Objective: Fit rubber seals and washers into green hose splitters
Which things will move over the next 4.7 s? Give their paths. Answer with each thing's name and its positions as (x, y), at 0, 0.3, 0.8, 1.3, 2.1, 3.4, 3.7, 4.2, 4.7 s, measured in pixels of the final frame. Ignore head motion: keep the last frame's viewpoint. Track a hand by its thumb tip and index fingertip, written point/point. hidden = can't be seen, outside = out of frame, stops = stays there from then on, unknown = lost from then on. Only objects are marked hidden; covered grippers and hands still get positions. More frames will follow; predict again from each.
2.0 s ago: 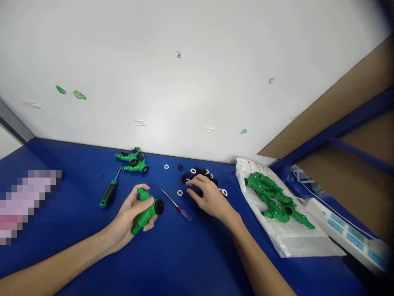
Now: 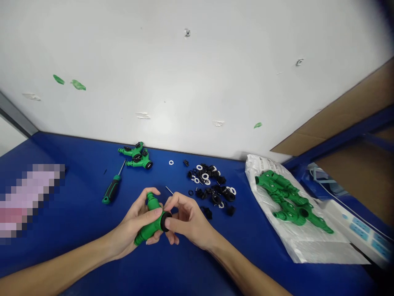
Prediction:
green Y-shaped hose splitter: (152, 222) (151, 223) (146, 211) (150, 210) (161, 252) (153, 272) (163, 216) (165, 215) (167, 224)
black rubber O-ring: (191, 192) (191, 192) (191, 192) (191, 194) (170, 220) (170, 234) (183, 202) (184, 201) (188, 208)
left hand: (162, 204)/(159, 194) (162, 206)/(160, 195) (157, 197)/(153, 187) (154, 192)/(157, 182) (174, 247)/(180, 246) (166, 267)/(182, 269) (164, 207)/(164, 197) (161, 202)/(164, 198) (163, 217)/(170, 205)
right hand: (162, 223)/(169, 213) (163, 222)/(170, 215) (192, 184)/(188, 187) (191, 194)/(189, 195) (173, 223)/(174, 225) (174, 244)/(164, 220) (183, 208)/(186, 196) (186, 207)/(182, 194) (189, 212)/(184, 201)

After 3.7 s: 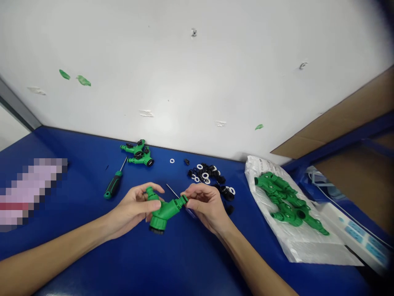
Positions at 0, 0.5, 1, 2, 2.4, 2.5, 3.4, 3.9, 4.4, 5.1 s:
green Y-shaped hose splitter: (164, 211) (166, 210) (168, 219) (164, 216) (164, 226) (164, 227) (161, 231) (156, 238) (151, 240) (144, 238)
black rubber O-ring: (184, 198) (185, 198) (189, 204) (185, 214) (181, 239) (181, 240) (175, 256) (166, 269) (159, 274) (139, 270)
black rubber O-ring: hidden hidden hidden (197, 168) (171, 196) (170, 199) (175, 205) (174, 210) (169, 212) (167, 206)
left hand: (165, 202)/(165, 194) (163, 198)/(165, 194) (164, 212)/(171, 201) (167, 203)/(169, 202) (173, 217)/(174, 215) (172, 217)/(176, 216) (170, 219)/(175, 207) (169, 222)/(173, 215) (169, 226)/(166, 216) (161, 211)/(166, 198)
right hand: (184, 204)/(187, 193) (187, 203)/(183, 190) (190, 207)/(185, 197) (197, 170)/(196, 172) (174, 197)/(175, 198) (170, 205)/(169, 206) (174, 212)/(177, 207) (171, 218)/(179, 218) (168, 218)/(174, 221) (169, 213)/(168, 197)

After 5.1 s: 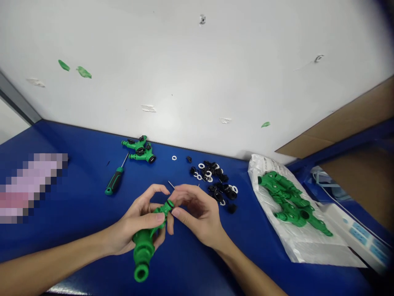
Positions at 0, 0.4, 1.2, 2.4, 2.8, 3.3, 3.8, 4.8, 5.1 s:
green Y-shaped hose splitter: (147, 237) (170, 203) (164, 196) (168, 203) stops
black valve knob: hidden hidden (205, 196) (173, 202) (172, 201) (172, 203) (174, 206) stops
left hand: (165, 210)/(169, 196) (149, 179)/(170, 191) (168, 199)/(164, 188) (169, 201)/(178, 187) (169, 203)/(179, 191) (169, 207)/(178, 190) (171, 210)/(181, 195) (171, 209)/(179, 192) (169, 211)/(176, 192)
right hand: (173, 212)/(171, 195) (187, 189)/(186, 188) (200, 200)/(197, 191) (173, 205)/(165, 195) (175, 205)/(164, 194) (171, 207)/(171, 210) (174, 209)/(172, 213) (176, 206)/(168, 202) (175, 207)/(165, 201)

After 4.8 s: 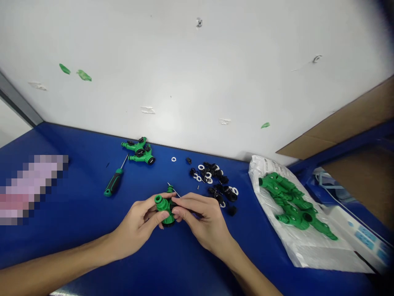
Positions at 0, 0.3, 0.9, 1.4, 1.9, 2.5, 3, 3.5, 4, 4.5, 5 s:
green Y-shaped hose splitter: (164, 206) (164, 206) (165, 204) (161, 198) (160, 204) (162, 209) (161, 210) (164, 214) (162, 217) (163, 214) (167, 220)
black valve knob: (173, 206) (173, 206) (165, 197) (162, 195) (158, 203) (163, 213) (163, 212) (164, 218) (162, 220) (165, 219) (175, 228)
black valve knob: hidden hidden hidden (212, 202) (197, 197) (180, 203) (184, 200) (179, 206) (176, 209) (185, 205) (179, 212)
left hand: (169, 211)/(178, 193) (167, 212)/(175, 194) (162, 197)/(171, 192) (164, 206)/(161, 194) (167, 212)/(167, 196) (170, 219)/(170, 183) (172, 220)/(172, 189) (174, 226)/(177, 195) (172, 230)/(177, 196) (173, 229)/(176, 194) (176, 233)/(179, 196)
right hand: (175, 208)/(167, 204) (173, 209)/(164, 202) (201, 183)/(191, 184) (209, 203)/(204, 197) (196, 197)/(193, 195) (182, 207)/(175, 199) (184, 203)/(179, 196) (179, 213)/(174, 204) (180, 217)/(172, 214) (186, 211)/(181, 206) (176, 204)/(180, 214)

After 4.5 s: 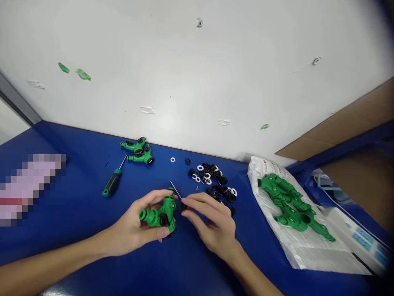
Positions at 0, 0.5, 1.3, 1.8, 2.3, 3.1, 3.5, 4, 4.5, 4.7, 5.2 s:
green Y-shaped hose splitter: (161, 215) (164, 221) (162, 222) (164, 228) (164, 224) (162, 220) (159, 221) stops
black valve knob: (163, 220) (173, 229) (167, 225) (162, 233) (159, 224) (157, 218) (159, 219) stops
black valve knob: (183, 206) (177, 213) (179, 218) (180, 222) (176, 217) (173, 211) hidden hidden hidden hidden hidden
small metal screw: (198, 188) (198, 188) (198, 188) (198, 188) (196, 191) (193, 196) (165, 215) (163, 218) stops
left hand: (171, 230)/(175, 195) (173, 234)/(178, 197) (173, 240)/(177, 199) (173, 247)/(184, 208) (170, 227)/(181, 205) (170, 232)/(177, 201) (174, 231)/(178, 206) stops
right hand: (184, 212)/(179, 207) (174, 205)/(178, 215) (171, 226)/(168, 211) (161, 239)/(164, 217) (190, 198)/(185, 195) (195, 197)/(186, 196) (168, 217)/(163, 220) (166, 218)/(161, 220) (169, 220)/(162, 223) stops

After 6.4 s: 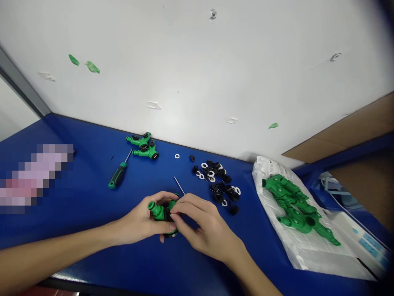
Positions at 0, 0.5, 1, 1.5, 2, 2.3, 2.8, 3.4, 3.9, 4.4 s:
green Y-shaped hose splitter: (164, 216) (163, 216) (162, 216) (164, 202) (163, 191) (162, 192) (162, 194) (163, 195) stops
red and purple screwdriver: (180, 186) (180, 186) (180, 186) (186, 203) (210, 193) (207, 195) stops
black valve knob: (167, 214) (167, 214) (167, 214) (162, 199) (160, 187) (162, 191) (163, 194) (164, 197) (166, 198) (167, 198)
black valve knob: hidden hidden hidden (174, 194) (173, 182) (173, 184) (174, 186) (174, 189) stops
small metal screw: hidden hidden hidden hidden (166, 188) (167, 192) (167, 197) (168, 199) stops
left hand: (180, 226)/(181, 202) (180, 227)/(181, 202) (180, 227)/(182, 203) (171, 199)/(176, 189) (165, 190)/(167, 190) (168, 194)/(169, 195) (169, 198)/(169, 198) (170, 203)/(170, 201) stops
right hand: (175, 215)/(169, 219) (174, 215)/(171, 220) (174, 214)/(171, 221) (194, 206)/(195, 207) (224, 197)/(222, 189) (222, 199)/(220, 191) (221, 203)/(218, 195) (222, 206)/(217, 198) (218, 197)/(216, 199) (213, 198)/(206, 183)

